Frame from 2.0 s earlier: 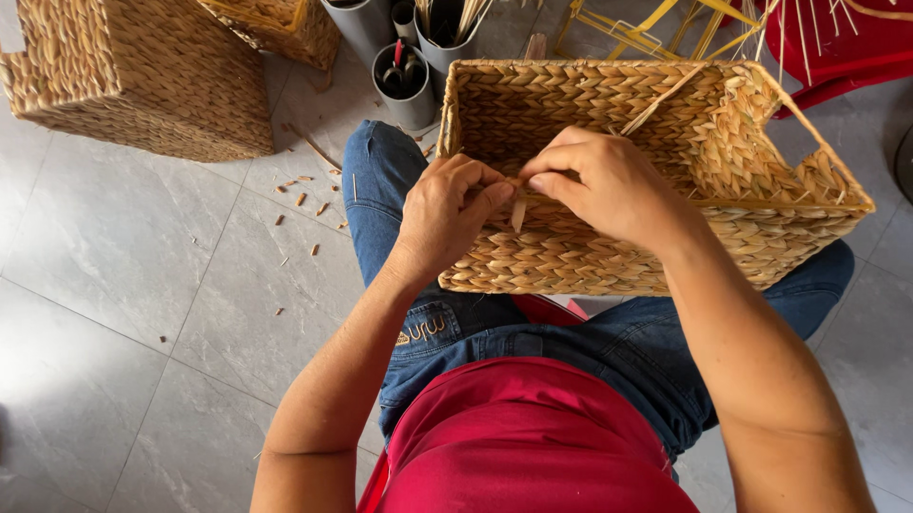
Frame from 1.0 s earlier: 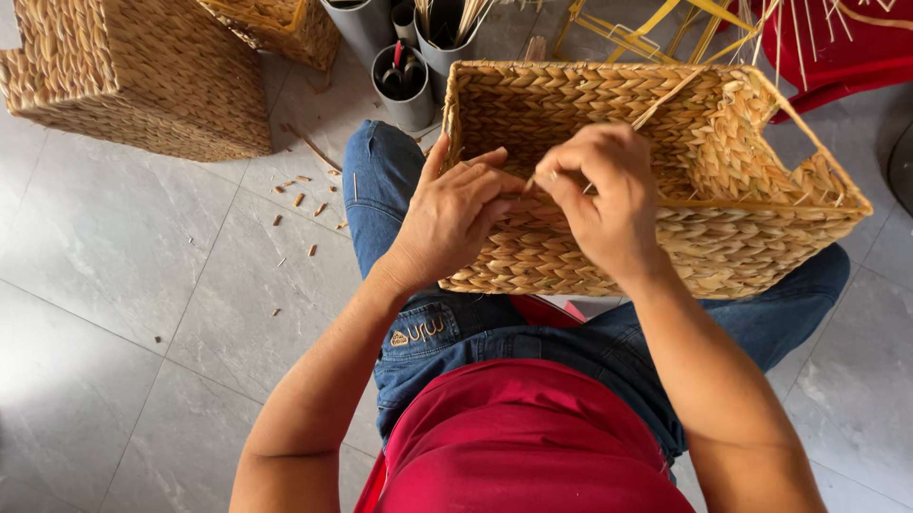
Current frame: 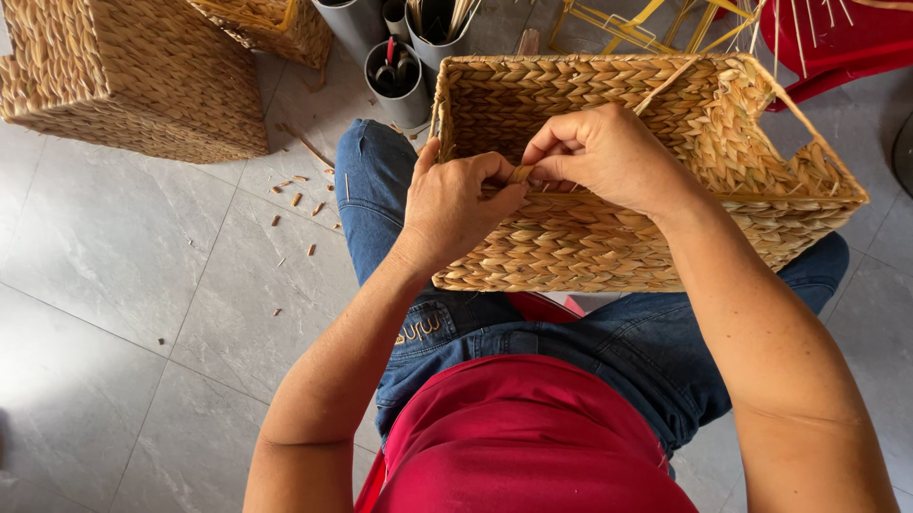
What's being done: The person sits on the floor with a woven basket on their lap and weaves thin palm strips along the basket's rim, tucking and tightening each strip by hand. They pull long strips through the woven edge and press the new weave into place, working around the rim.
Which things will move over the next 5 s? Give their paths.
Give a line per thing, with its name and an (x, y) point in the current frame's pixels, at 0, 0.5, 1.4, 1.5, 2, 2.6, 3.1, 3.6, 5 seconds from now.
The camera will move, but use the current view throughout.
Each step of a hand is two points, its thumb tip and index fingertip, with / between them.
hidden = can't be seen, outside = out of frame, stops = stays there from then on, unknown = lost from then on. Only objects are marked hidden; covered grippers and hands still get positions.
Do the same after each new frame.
rectangular woven basket with yellow rim: (642, 174) (642, 174) (639, 174) (639, 173) (639, 175) (641, 174) (638, 173) (625, 183) (608, 177)
short palm strip: (519, 174) (519, 184) (534, 193) (536, 195) (541, 204) (534, 208) (528, 183) (505, 196) (516, 213)
left hand: (524, 189)/(510, 184) (525, 198)/(504, 190) (503, 171)/(495, 185) (509, 173)/(499, 189) (507, 187)/(505, 180) (504, 208)/(523, 187) (520, 202)/(519, 193) (511, 174)/(507, 171) (510, 221)/(505, 211)
right hand: (534, 170)/(526, 162) (534, 180)/(529, 173) (550, 202)/(554, 178) (551, 218)/(553, 199) (544, 208)/(553, 208) (534, 219)/(545, 215) (539, 164)/(547, 163) (510, 204)/(527, 191) (626, 129)/(616, 123)

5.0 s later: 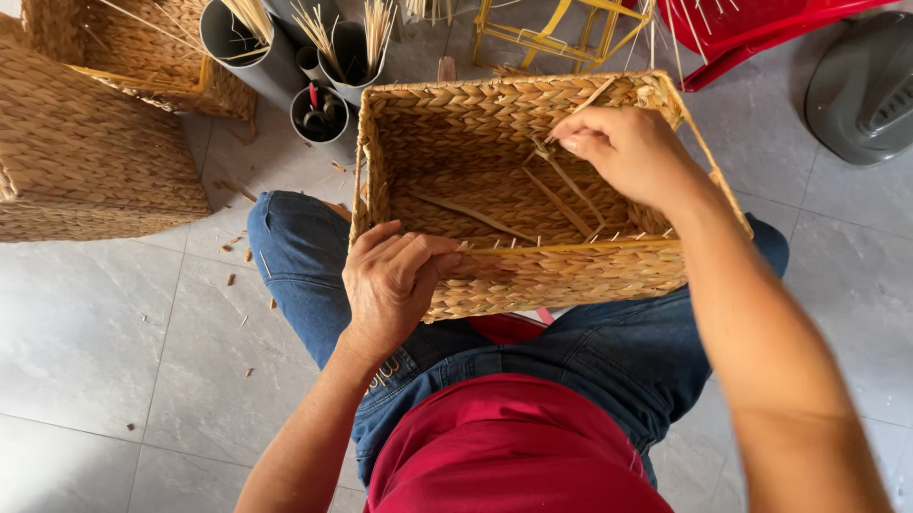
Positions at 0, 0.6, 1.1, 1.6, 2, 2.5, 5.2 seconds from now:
short palm strip: (462, 247) (472, 249) (464, 242) (467, 246) (471, 258) (479, 259) hidden
long palm strip: (573, 188) (501, 240) (761, 167) (787, 483) (680, 399) (611, 389) (615, 122)
left hand: (458, 255)/(451, 247) (465, 262)/(461, 252) (452, 248)/(447, 243) (443, 243)/(443, 221) (462, 243)/(448, 207) (442, 248)/(453, 207) (475, 224)/(477, 222)
right hand: (554, 144)/(543, 138) (560, 226)/(579, 222) (912, 64)/outside (901, 246)/outside (649, 279)/(655, 259) (534, 241)/(535, 233) outside

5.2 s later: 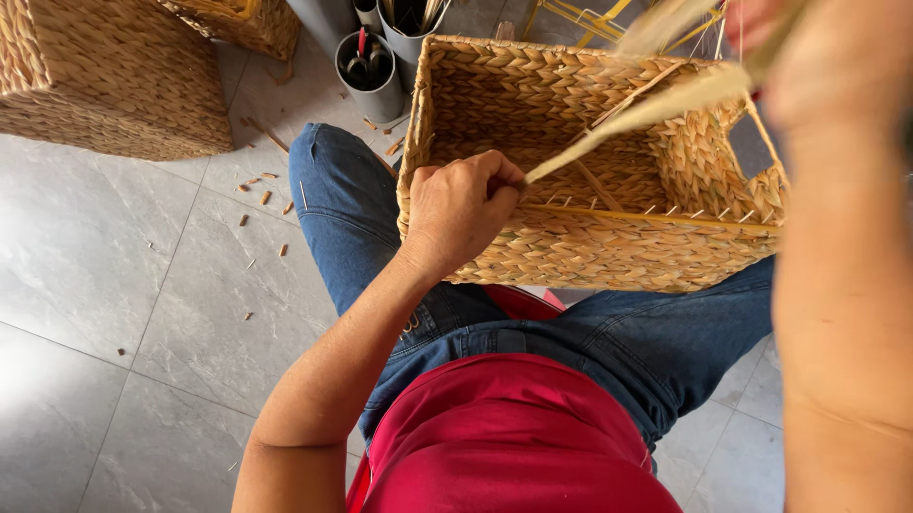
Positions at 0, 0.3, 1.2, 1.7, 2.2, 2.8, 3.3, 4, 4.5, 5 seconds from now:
long palm strip: (699, 90) (579, 66) (555, 46) (519, 60) (475, 100) (567, 379) (694, 326) (596, 42) (627, 44) (618, 20)
left hand: (513, 189)/(515, 189) (510, 184)/(495, 190) (514, 221)/(490, 188) (508, 194)/(490, 194) (504, 189)/(487, 186) (508, 187)/(492, 189) (507, 204)/(509, 195) (529, 195)/(520, 190) (543, 186)/(525, 191) (533, 212)/(512, 191)
right hand: outside (585, 8)/(566, 46) (507, 99)/(506, 107) (514, 137)/(515, 141) (511, 254)/(520, 248) (528, 286)/(520, 259) (778, 382)/(739, 350) outside unknown

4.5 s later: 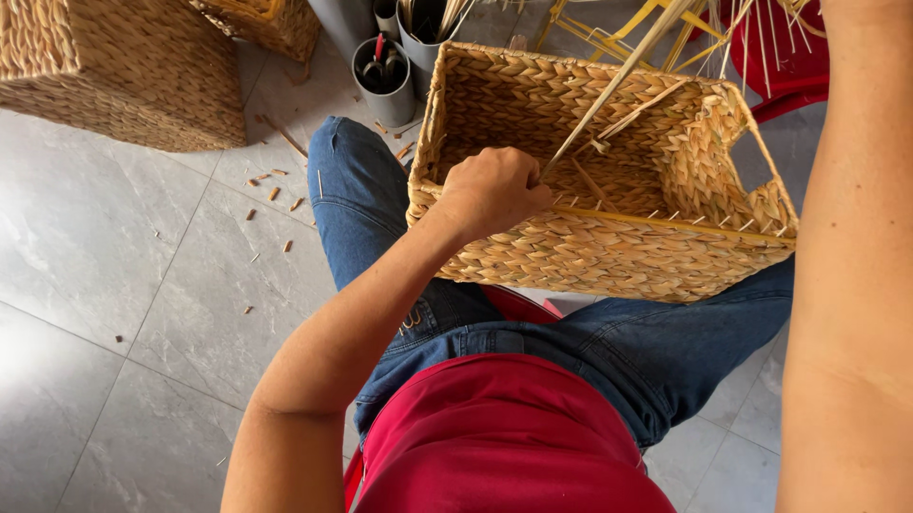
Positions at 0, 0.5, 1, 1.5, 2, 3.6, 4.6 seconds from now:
long palm strip: (635, 57) (628, 33) (603, 30) (587, 37) (531, 130) (676, 386) (637, 87)
left hand: (548, 190)/(530, 195) (537, 215)/(517, 194) (531, 216)/(515, 203) (525, 213)/(518, 194) (522, 188)/(513, 185) (520, 215)/(536, 193) (535, 211)/(524, 192)

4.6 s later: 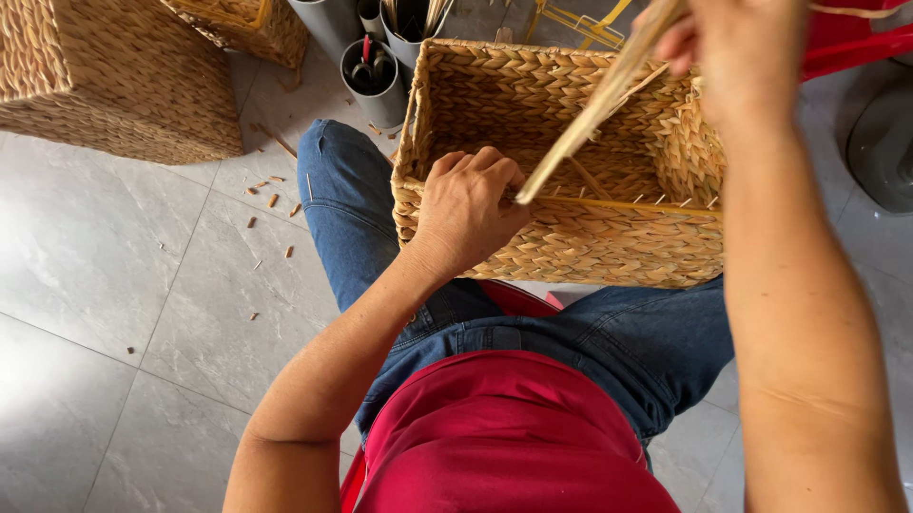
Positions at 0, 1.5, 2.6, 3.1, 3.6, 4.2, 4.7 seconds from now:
long palm strip: (621, 74) (626, 373) (728, 227) (617, 48) (644, 43) (588, 64) (525, 138)
left hand: (526, 205)/(515, 186) (523, 183)/(501, 186) (517, 210)/(530, 189) (532, 193)/(537, 182) (530, 193)/(522, 191) (533, 206)/(516, 193) (515, 186)/(509, 184)

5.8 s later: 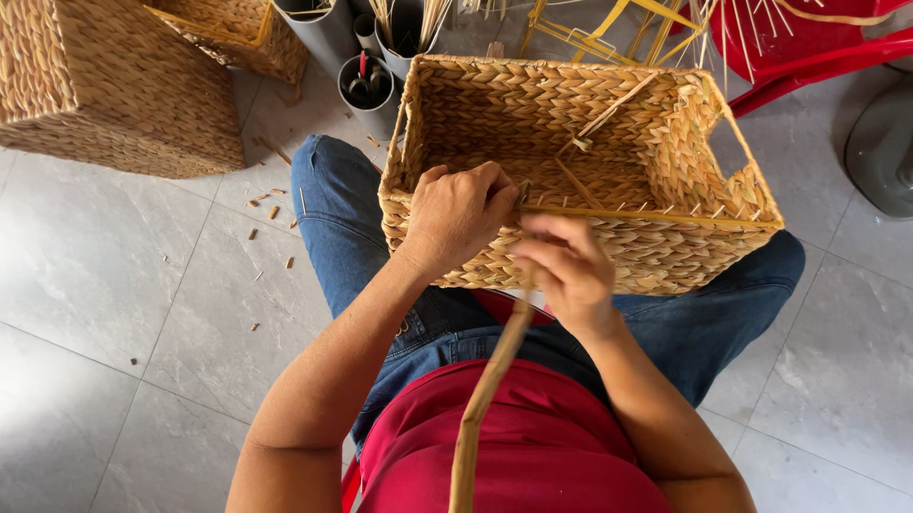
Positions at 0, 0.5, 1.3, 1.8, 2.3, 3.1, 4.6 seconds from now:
long palm strip: (482, 399) (669, 382) (686, 38) (659, 43) (611, 35) (562, 77) (505, 379)
left hand: (512, 189)/(502, 194) (516, 206)/(519, 196) (539, 203)/(530, 198) (533, 198)/(522, 202) (523, 195)/(519, 198) (527, 215)/(509, 190) (526, 192)/(510, 197)
right hand: (522, 256)/(519, 247) (693, 418)/(668, 368) outside unknown

